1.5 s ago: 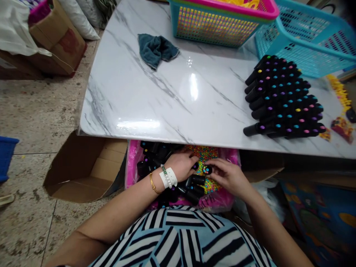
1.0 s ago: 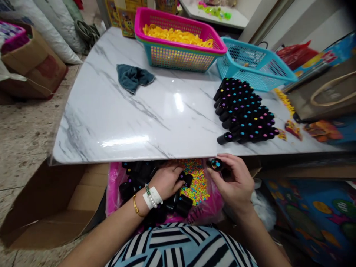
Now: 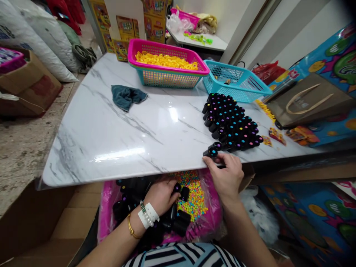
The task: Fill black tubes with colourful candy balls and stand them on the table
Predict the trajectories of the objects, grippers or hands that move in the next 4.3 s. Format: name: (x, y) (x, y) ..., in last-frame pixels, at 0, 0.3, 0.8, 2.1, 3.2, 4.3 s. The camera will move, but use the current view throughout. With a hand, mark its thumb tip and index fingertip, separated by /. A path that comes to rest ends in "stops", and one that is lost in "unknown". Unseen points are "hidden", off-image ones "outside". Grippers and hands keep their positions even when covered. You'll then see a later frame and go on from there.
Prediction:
black tube with blue dot: (210, 153) (208, 140) stops
black tube with purple dot: (176, 188) (176, 187) (175, 180) (190, 179) (193, 180) (217, 148)
left hand: (177, 194)/(178, 184) (176, 192)/(178, 182) (178, 183)/(174, 174) (185, 201)/(188, 191) (178, 188)/(176, 180) (176, 188)/(177, 179)
right hand: (206, 158)/(214, 158) (211, 147)/(213, 153) (183, 191)/(177, 175) (190, 186)/(190, 175) (198, 183)/(193, 174) (217, 157)/(221, 159)

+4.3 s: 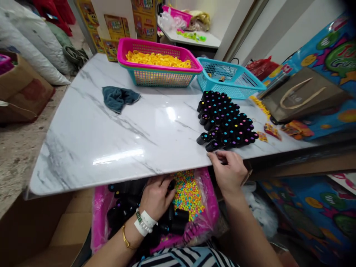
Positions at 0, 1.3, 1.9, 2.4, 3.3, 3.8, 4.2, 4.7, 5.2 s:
black tube with purple dot: hidden (189, 192) (201, 183) (184, 191) (173, 192) (180, 190) (182, 199) (175, 194) (182, 196)
left hand: (174, 189)/(174, 180) (171, 204)/(171, 195) (166, 207)/(170, 198) (169, 194)/(167, 186) (166, 198)/(168, 190) (164, 194)/(168, 186) (161, 193)/(167, 186) (162, 192)/(167, 185) (164, 193)/(169, 184)
right hand: (213, 156)/(217, 158) (191, 196)/(187, 187) (199, 188)/(203, 174) (191, 192)/(185, 184) (177, 199)/(170, 194) (183, 192)/(177, 188) (183, 202)/(178, 193) (180, 197)/(173, 192) (187, 200)/(182, 191)

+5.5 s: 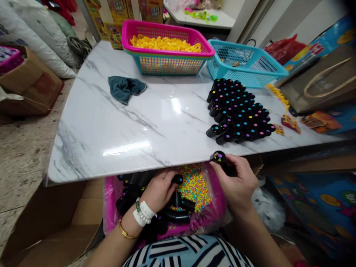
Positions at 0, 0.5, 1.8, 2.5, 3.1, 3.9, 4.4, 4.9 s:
black tube with purple dot: (218, 157) (215, 140) stops
black tube with blue dot: (177, 179) (178, 179) (192, 188) (226, 156) (223, 147) stops
black tube with purple dot: hidden hidden hidden (181, 185) (184, 184) (187, 180) (185, 189) (181, 186)
left hand: (173, 184)/(179, 176) (177, 184)/(180, 175) (176, 206)/(184, 196) (177, 188)/(184, 180) (178, 190)/(182, 179) (176, 193)/(180, 192) (168, 179)/(171, 168) (169, 182)/(171, 166)
right hand: (215, 165)/(221, 158) (205, 172)/(202, 167) (195, 192)/(190, 183) (223, 161)/(230, 155) (186, 188)/(183, 178) (190, 185)/(184, 177) (186, 194)/(183, 182) (184, 189)/(178, 182)

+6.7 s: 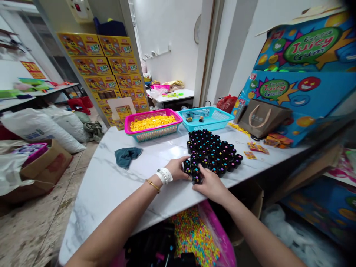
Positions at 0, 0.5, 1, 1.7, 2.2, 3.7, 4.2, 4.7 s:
black tube with blue dot: (187, 165) (183, 155) hidden hidden hidden hidden hidden hidden
black tube with purple dot: (197, 179) (185, 169) (179, 166) (182, 156) hidden hidden hidden hidden
left hand: (191, 179)/(189, 157) (182, 165)/(181, 148) (173, 163)/(177, 151) (177, 144)/(177, 143) (167, 143)/(170, 142) unknown
right hand: (195, 185)/(195, 165) (186, 177)/(187, 166) (183, 168)/(186, 163) (179, 162)/(179, 158) (184, 167)/(188, 156) (180, 170)/(176, 170) (187, 168)/(182, 168) (216, 232)/(213, 221)

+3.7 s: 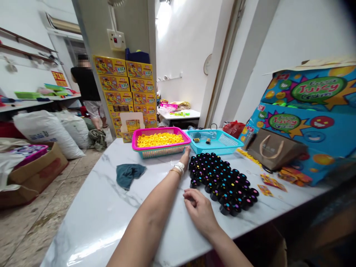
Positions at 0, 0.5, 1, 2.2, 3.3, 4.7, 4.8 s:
right hand: (188, 199)/(184, 199) (196, 198)/(190, 198) outside outside outside outside outside

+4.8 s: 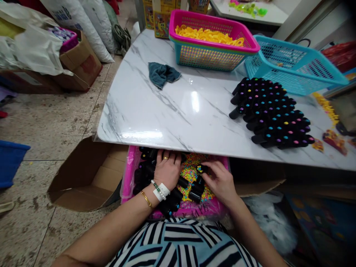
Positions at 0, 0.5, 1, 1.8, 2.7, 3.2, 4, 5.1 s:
black tube with blue dot: (201, 169) (239, 142) (244, 122) stops
black tube with purple dot: hidden (183, 159) (185, 160) (191, 167) (199, 169) (203, 170) (247, 131) (247, 131)
black tube: hidden hidden hidden hidden hidden (186, 160) (190, 166) (187, 163)
left hand: (183, 165)/(181, 153) (181, 163)/(182, 153) (183, 164)/(184, 154) (190, 173)/(191, 163) (182, 161)/(186, 149) (185, 165)/(188, 154) (187, 170)/(191, 161) (184, 166)/(189, 154)
right hand: (205, 172)/(202, 165) (239, 147)/(247, 143) (237, 137)/(240, 128) (193, 173)/(191, 166) (193, 169)/(186, 164) (204, 176)/(204, 165) (245, 139)/(244, 140) (194, 171)/(191, 166)

